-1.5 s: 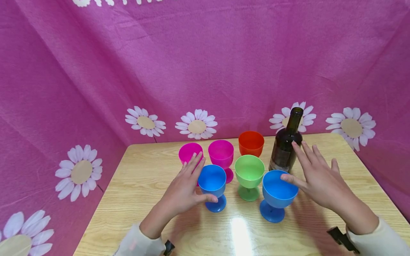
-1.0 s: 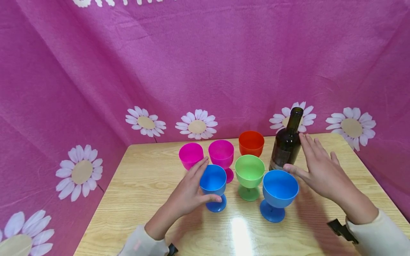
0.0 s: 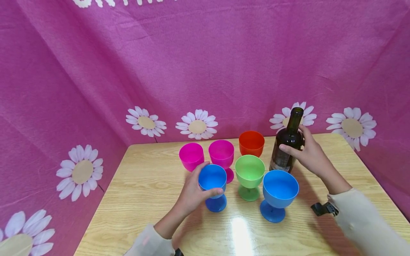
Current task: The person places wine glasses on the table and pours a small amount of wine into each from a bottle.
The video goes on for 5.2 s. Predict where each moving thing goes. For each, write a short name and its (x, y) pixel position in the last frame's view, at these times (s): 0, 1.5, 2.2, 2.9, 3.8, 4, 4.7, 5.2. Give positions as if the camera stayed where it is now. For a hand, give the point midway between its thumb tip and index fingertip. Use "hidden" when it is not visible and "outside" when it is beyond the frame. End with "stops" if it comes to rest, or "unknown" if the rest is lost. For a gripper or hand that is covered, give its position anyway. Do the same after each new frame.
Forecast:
dark green wine bottle: (287, 144) (287, 143) (291, 143) (286, 143) (279, 145) (277, 146) (271, 149) (268, 151)
right hand: (288, 133) (284, 137) (286, 138) (279, 143) (268, 143) (266, 145) (260, 149) (256, 152)

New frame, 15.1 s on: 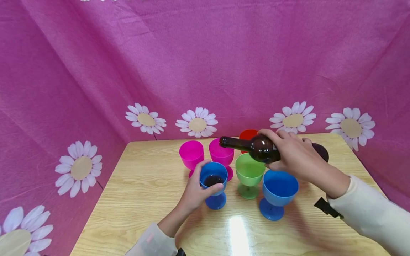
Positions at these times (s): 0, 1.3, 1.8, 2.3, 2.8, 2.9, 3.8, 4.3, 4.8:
dark green wine bottle: (274, 149) (287, 143) (292, 145) (295, 146) (296, 149) (297, 150) (300, 151) stops
right hand: (262, 149) (277, 140) (284, 139) (290, 139) (293, 141) (293, 142) (298, 143) stops

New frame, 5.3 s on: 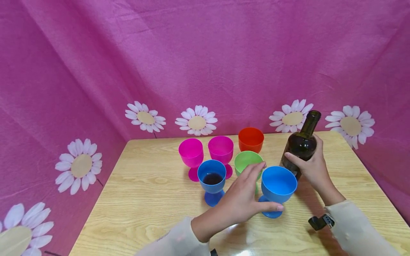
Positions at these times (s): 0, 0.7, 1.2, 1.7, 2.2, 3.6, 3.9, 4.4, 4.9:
dark green wine bottle: (299, 149) (299, 149) (299, 149) (299, 149) (299, 149) (299, 149) (300, 149) (305, 151) (310, 159)
left hand: (274, 180) (282, 177) (283, 178) (287, 178) (284, 176) stops
right hand: (296, 141) (296, 142) (296, 142) (296, 142) (296, 142) (297, 141) (298, 142) (299, 148) (302, 155)

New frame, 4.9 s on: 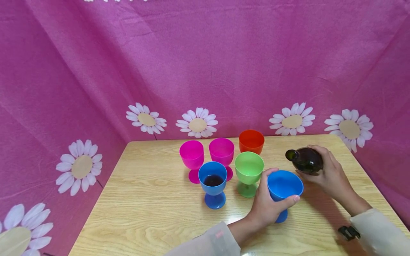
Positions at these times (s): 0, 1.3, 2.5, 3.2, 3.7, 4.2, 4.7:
dark green wine bottle: (310, 161) (325, 163) (328, 159) stops
right hand: (302, 157) (313, 163) (316, 161) stops

